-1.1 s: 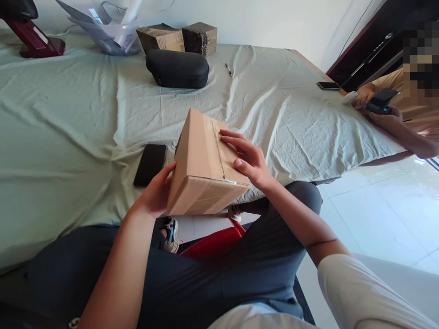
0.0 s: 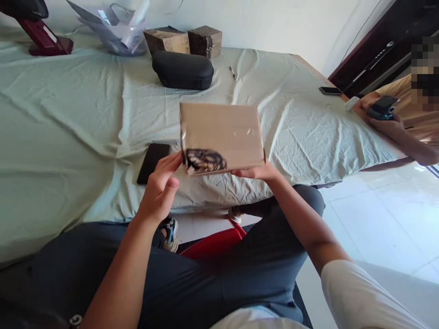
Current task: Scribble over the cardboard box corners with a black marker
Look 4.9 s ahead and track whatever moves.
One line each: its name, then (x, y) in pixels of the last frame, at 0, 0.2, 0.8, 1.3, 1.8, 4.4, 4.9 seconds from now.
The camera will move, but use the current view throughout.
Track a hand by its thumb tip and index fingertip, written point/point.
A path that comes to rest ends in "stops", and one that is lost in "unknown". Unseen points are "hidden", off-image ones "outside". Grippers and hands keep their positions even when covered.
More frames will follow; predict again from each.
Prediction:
brown cardboard box with scribbled corner: (222, 139) (212, 151) (213, 154) (212, 159) (210, 158) (212, 132) (207, 147)
left hand: (178, 179)/(193, 154) (188, 172)/(195, 167) (191, 170)/(194, 167) (204, 186)/(181, 141) (203, 184)/(179, 142) (195, 176)/(183, 148) (193, 182)/(170, 156)
right hand: (235, 171)/(224, 146) (232, 187)/(236, 123) (227, 187)/(235, 123) (242, 147)/(221, 148) (239, 143)/(218, 150) (234, 166)/(235, 135) (233, 166)/(229, 142)

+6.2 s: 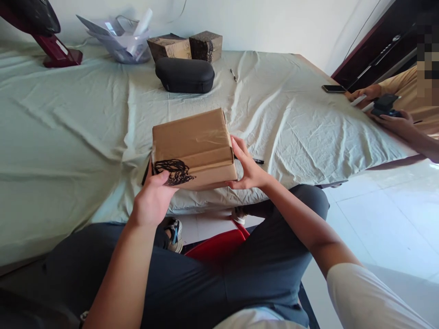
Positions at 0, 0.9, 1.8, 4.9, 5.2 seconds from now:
brown cardboard box with scribbled corner: (194, 151) (200, 157) (198, 161) (196, 153) (194, 152)
black marker pen: (258, 162) (258, 162) hidden (282, 152) (261, 166)
right hand: (225, 192)/(219, 140) (229, 181)/(219, 140) (233, 151)/(231, 152) (231, 154)/(239, 157) (216, 154)/(219, 154)

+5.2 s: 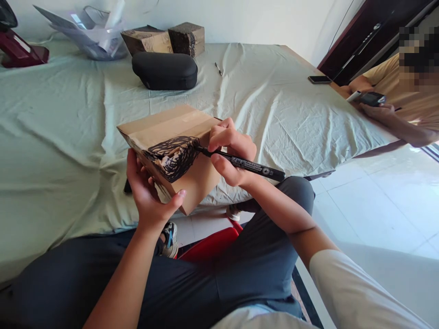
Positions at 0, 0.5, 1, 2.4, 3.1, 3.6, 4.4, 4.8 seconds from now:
brown cardboard box with scribbled corner: (175, 154) (177, 156) (176, 156) hidden (148, 144) (147, 142) (158, 140) (158, 140)
black marker pen: (241, 164) (236, 170) (231, 175) (210, 200) (232, 151) (238, 161) (225, 157) (227, 145)
black marker cap: hidden hidden hidden (212, 151) (212, 151) (212, 151) (212, 151) (218, 138)
right hand: (196, 155)/(200, 154) (191, 158)/(192, 159) (189, 165)/(189, 164) (181, 181)/(181, 184) (224, 139)/(227, 136) (232, 159)/(229, 159) (214, 155)/(217, 151) (224, 134)/(226, 147)

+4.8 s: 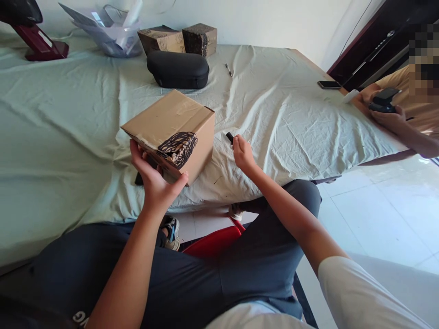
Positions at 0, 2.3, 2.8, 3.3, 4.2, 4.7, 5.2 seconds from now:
brown cardboard box with scribbled corner: (171, 135) (200, 137) (201, 136) (204, 135) (209, 134) (202, 160) (188, 137)
black marker pen: (236, 144) (249, 153) stops
black smartphone: (139, 177) hidden (103, 163) (136, 164) (140, 161) stops
right hand: (233, 134)/(234, 147) (214, 167)/(227, 117) (215, 164)/(228, 117) unknown

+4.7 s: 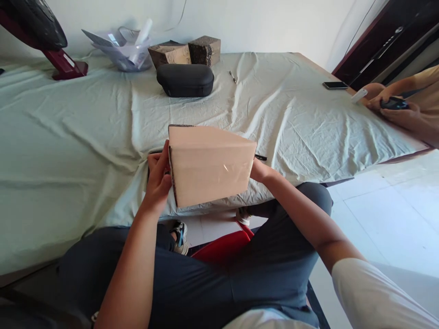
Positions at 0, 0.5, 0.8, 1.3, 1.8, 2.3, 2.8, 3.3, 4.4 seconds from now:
brown cardboard box with scribbled corner: (210, 164) (196, 144) (204, 153) (213, 147) (211, 154) (209, 158) (208, 156) (207, 166) (203, 165)
black marker pen: (259, 157) (259, 157) (259, 157) (259, 157) (259, 157) (259, 157) (259, 157) (259, 157) (249, 155)
right hand: (238, 152)/(216, 156) (229, 159)/(222, 134) (229, 167)/(224, 130) (242, 149)/(224, 145) unknown

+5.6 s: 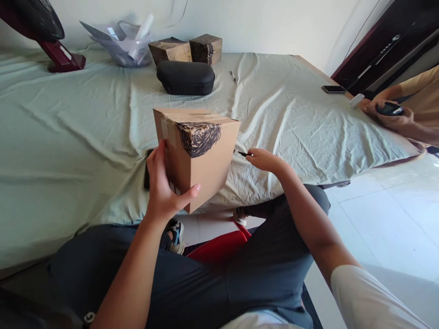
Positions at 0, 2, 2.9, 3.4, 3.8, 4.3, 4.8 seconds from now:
brown cardboard box with scribbled corner: (196, 155) (205, 171) (203, 171) (192, 164) (192, 162) (176, 149) (176, 148)
black marker pen: (251, 156) (264, 164) (261, 168) (255, 175) (254, 186) (256, 191) (251, 193)
left hand: (201, 187)/(162, 141) (202, 191)/(171, 150) (202, 191)/(169, 150) (207, 193)/(160, 151) (208, 193)/(163, 151) (211, 188)/(160, 153) (208, 186)/(166, 154)
right hand: (246, 157)/(245, 160) (230, 146)/(235, 147) (228, 152)/(232, 154) (225, 162)/(228, 165) (223, 173)/(223, 176) (220, 173)/(223, 178) (210, 171)/(212, 171)

